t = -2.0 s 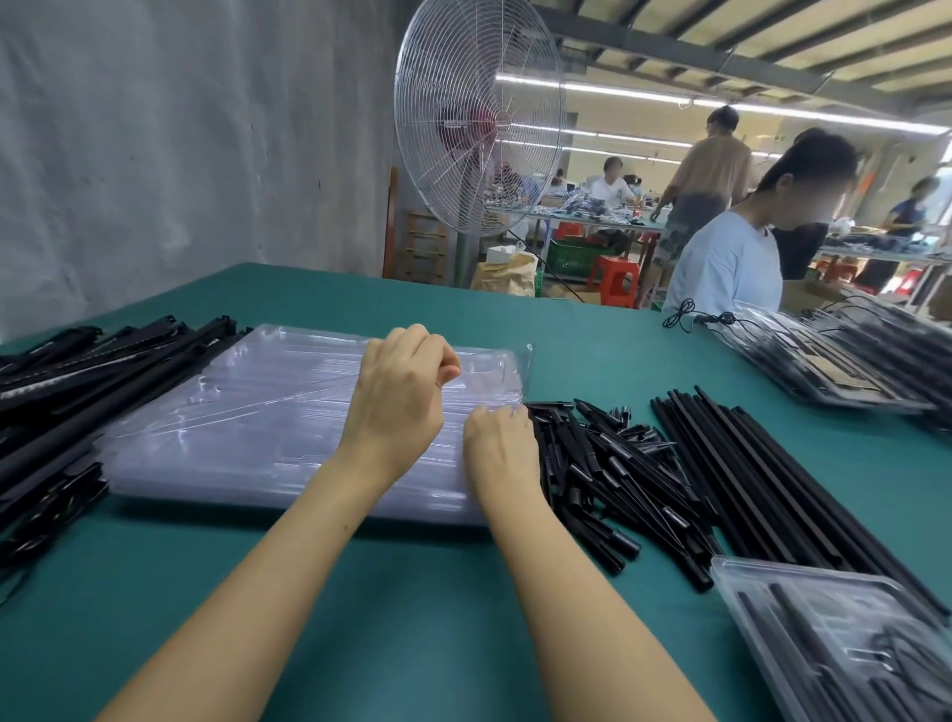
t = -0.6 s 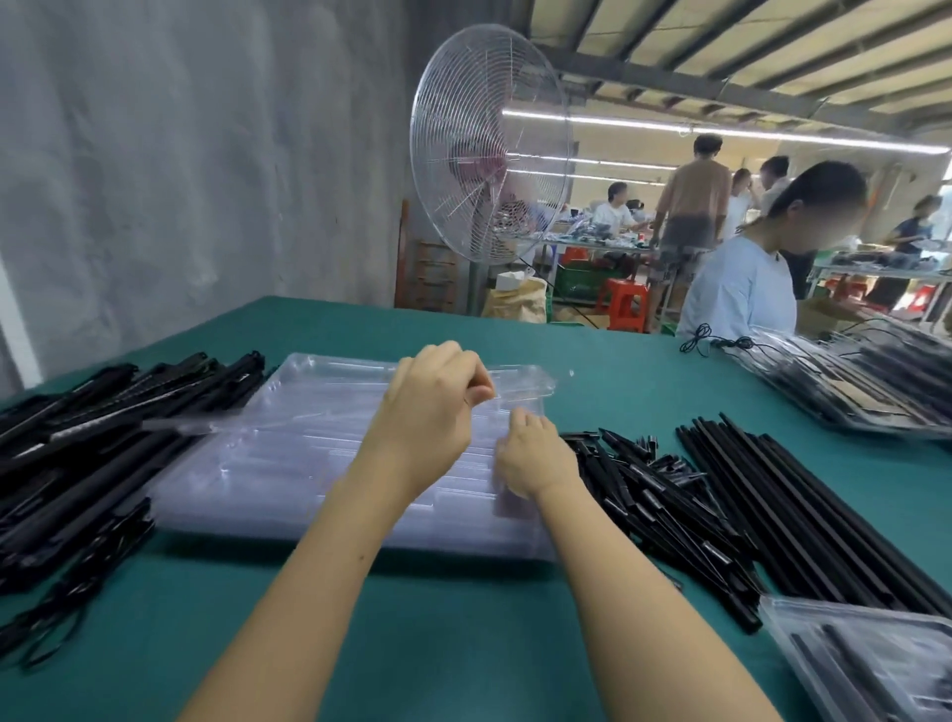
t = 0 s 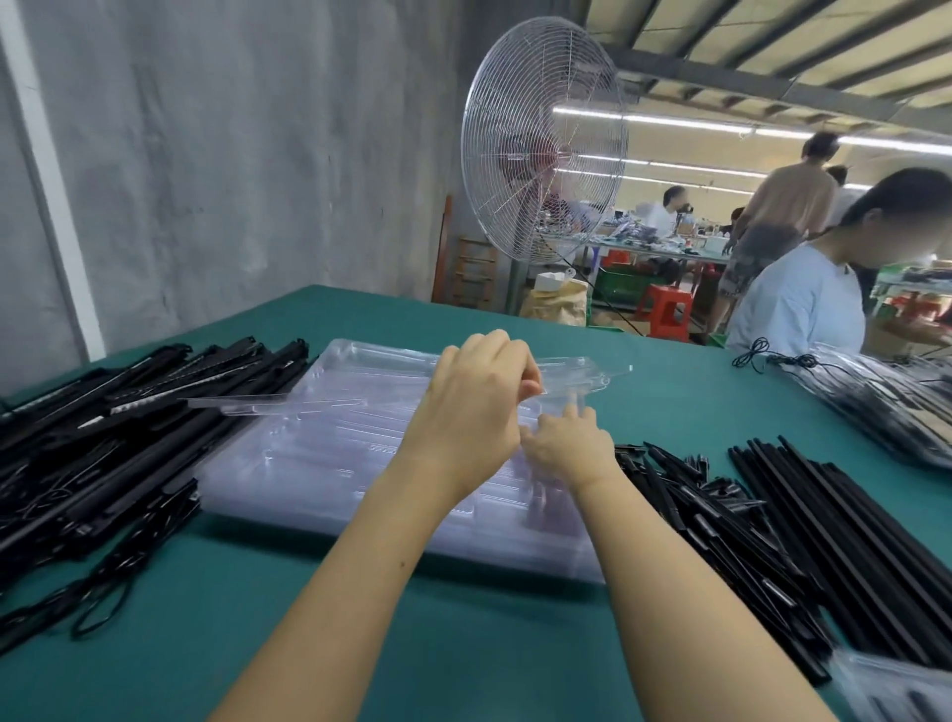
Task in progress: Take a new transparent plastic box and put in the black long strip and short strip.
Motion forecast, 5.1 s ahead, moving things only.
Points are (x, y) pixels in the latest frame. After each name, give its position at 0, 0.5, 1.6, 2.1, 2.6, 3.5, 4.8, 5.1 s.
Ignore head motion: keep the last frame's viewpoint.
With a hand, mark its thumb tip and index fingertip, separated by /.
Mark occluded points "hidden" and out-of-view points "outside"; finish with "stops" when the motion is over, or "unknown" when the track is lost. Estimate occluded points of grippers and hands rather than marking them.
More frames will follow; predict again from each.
clear plastic clamshell box: (399, 392) (392, 399) (400, 228) (423, 202) (456, 648) outside outside outside
long black rod: hidden hidden hidden hidden hidden hidden (898, 565) (862, 506)
left hand: (517, 370)/(535, 382) (532, 396)/(536, 404) (328, 247)/(327, 247) (372, 252)/(368, 242) outside outside/(492, 681) (445, 646)/(474, 591) (447, 644)/(473, 592)
right hand: (528, 422)/(546, 426) (527, 443)/(546, 421) (411, 434)/(441, 398) (419, 436)/(442, 401) (688, 468)/(666, 481) (682, 640)/(658, 635) (912, 624)/(913, 606) (924, 568)/(950, 545)

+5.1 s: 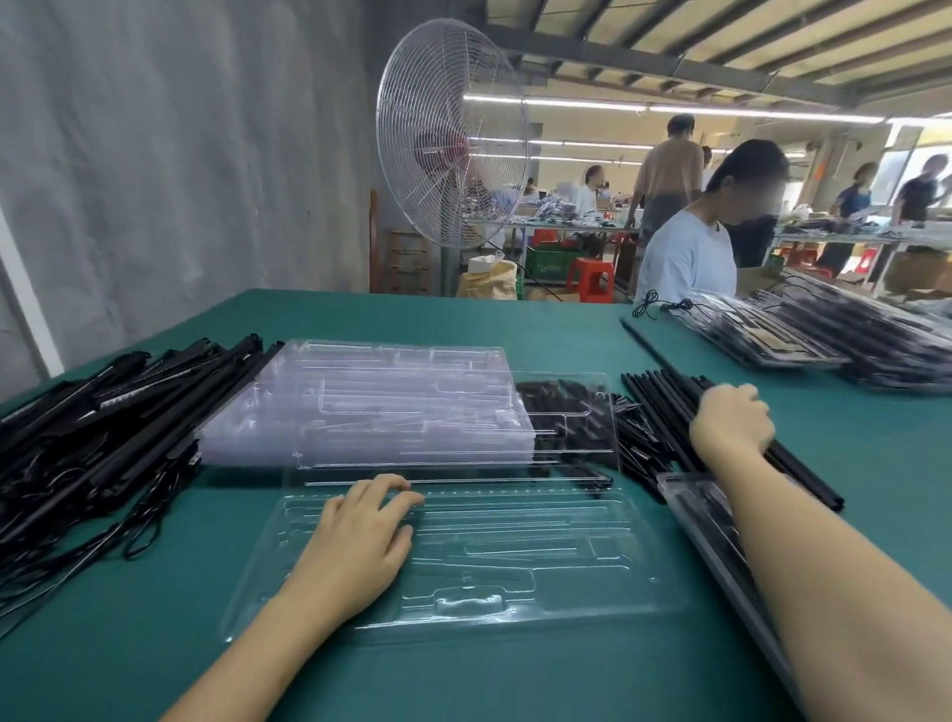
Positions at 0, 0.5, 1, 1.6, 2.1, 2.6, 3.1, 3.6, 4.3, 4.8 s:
long black rod: (687, 387) (562, 341) (487, 456) (456, 501) (455, 527) stops
short black pointed stake: hidden hidden hidden hidden hidden hidden hidden hidden (617, 429) (621, 367)
left hand: (412, 513)/(427, 482) (391, 475)/(399, 454) (365, 491)/(365, 505) (320, 524)/(309, 523) (320, 519)/(294, 519) (306, 508)/(282, 503) (304, 516)/(282, 517) (305, 515)/(284, 522) (305, 541)/(285, 522) (307, 529)/(285, 525)
right hand: (721, 417)/(737, 401) (445, 438)/(459, 421) (506, 427)/(508, 438) (584, 474)/(588, 474) (636, 471)/(627, 474) (647, 417)/(645, 411) (621, 440)/(632, 435) (630, 430)/(629, 429) (630, 438)/(627, 440) (624, 366)/(636, 364)

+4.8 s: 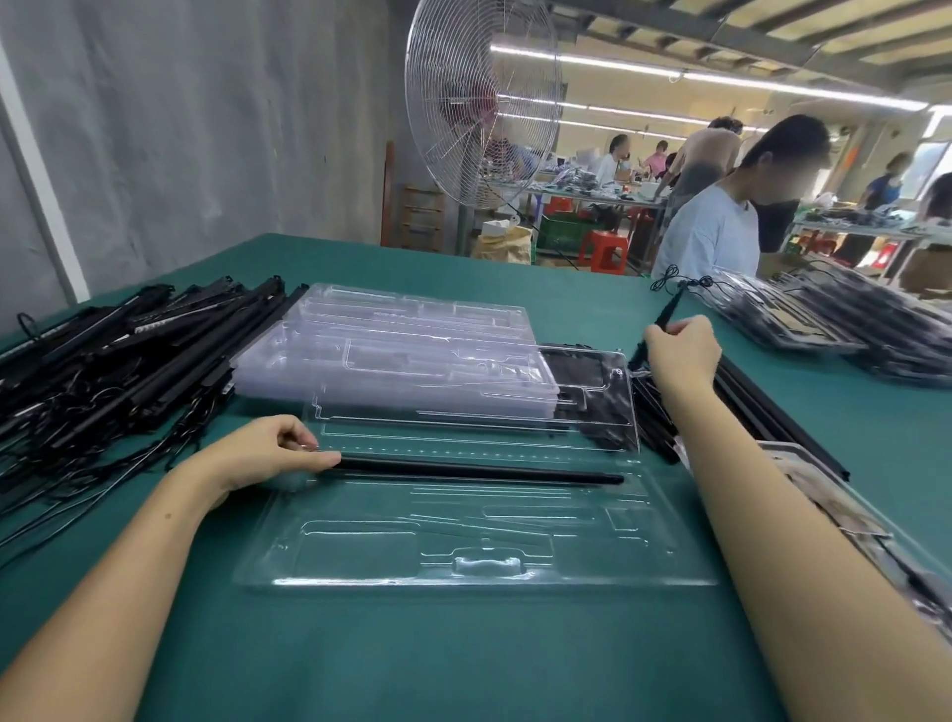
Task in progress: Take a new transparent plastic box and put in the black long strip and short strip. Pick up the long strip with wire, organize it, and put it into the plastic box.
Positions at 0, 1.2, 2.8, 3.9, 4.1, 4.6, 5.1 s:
short black pointed stake: (657, 327) (501, 513) stops
left hand: (340, 461)/(315, 457) (313, 415)/(297, 411) (110, 296)/(124, 285) (222, 354)/(219, 340) (225, 376)/(218, 365) (212, 355)/(189, 370) (191, 343)/(183, 374)
right hand: (655, 329)/(666, 329) (545, 471)/(540, 482) (490, 448)/(489, 463) (492, 469)/(489, 480) stops

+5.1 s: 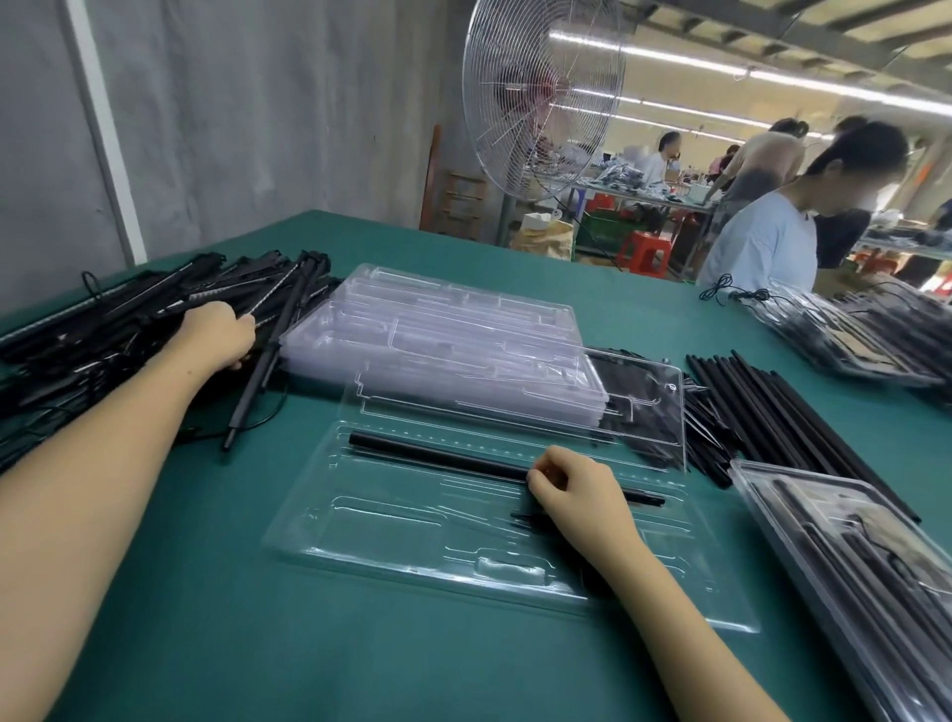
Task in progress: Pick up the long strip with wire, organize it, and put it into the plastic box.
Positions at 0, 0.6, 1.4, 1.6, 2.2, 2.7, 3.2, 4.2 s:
black light strip with USB cable: hidden hidden hidden hidden (242, 360) (247, 366) (249, 357) (429, 94)
left hand: (244, 315)/(233, 346) (224, 341)/(209, 310) (279, 300)/(228, 341) (252, 316)/(238, 341) (262, 352)/(262, 313) (274, 367)/(242, 359) (271, 359)/(234, 337) (358, 114)/(384, 42)

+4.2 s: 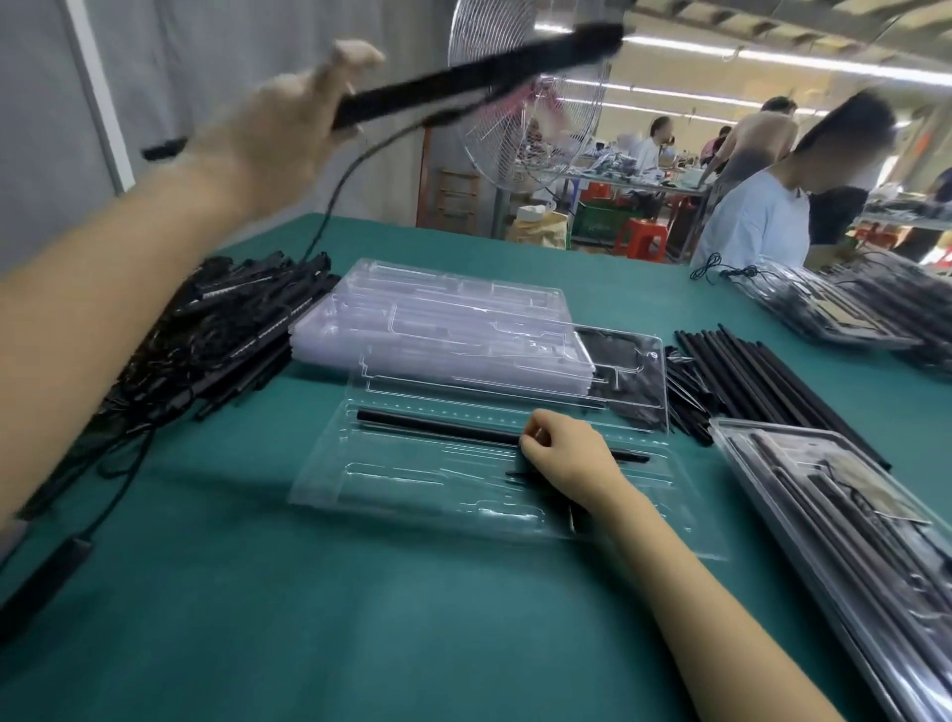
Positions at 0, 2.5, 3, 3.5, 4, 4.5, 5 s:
black light strip with USB cable: (409, 95) (650, 260) (509, 255) (589, 247) (680, 237) (736, 243) (763, 254)
right hand: (525, 439)/(526, 445) (630, 245)/(614, 233) (462, 232)/(449, 229) (546, 238)/(550, 237) (636, 221)/(639, 219) (698, 231)/(700, 230) (728, 241)/(731, 236)

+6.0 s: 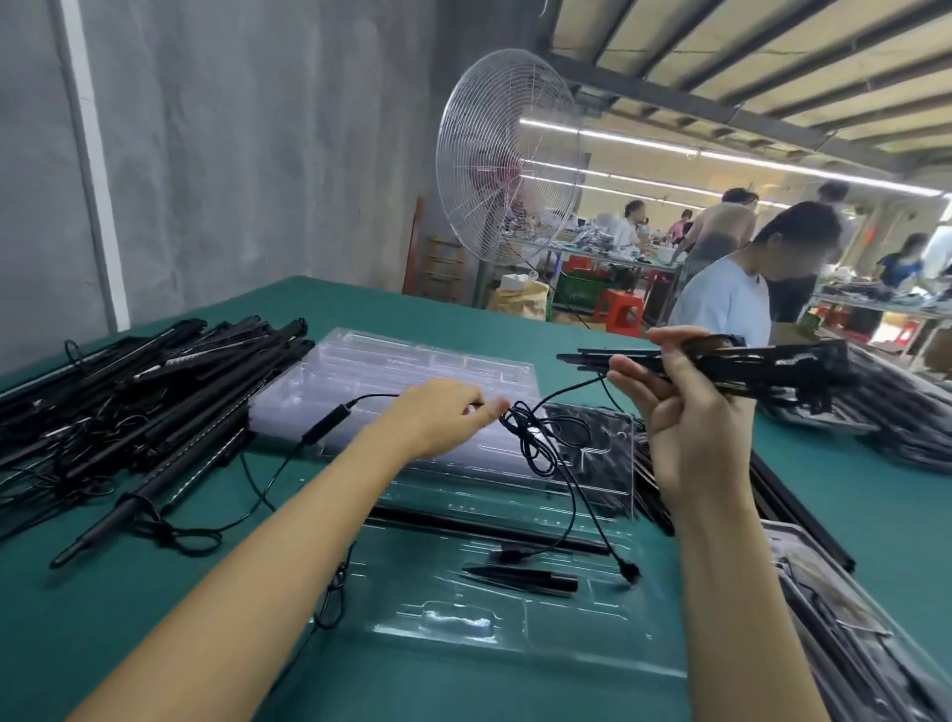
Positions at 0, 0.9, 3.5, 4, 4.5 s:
black light strip with USB cable: (714, 366) (631, 360) (730, 340) (730, 343) (621, 373)
black light strip with USB cable: (167, 473) (241, 458) (185, 471) stops
left hand: (507, 399)/(480, 423) (557, 434)/(511, 438) (317, 527)/(300, 543) unknown
right hand: (663, 343)/(656, 337) (600, 369)/(603, 361) (666, 344)/(669, 337) (663, 347)/(666, 340) (608, 387)/(596, 381)

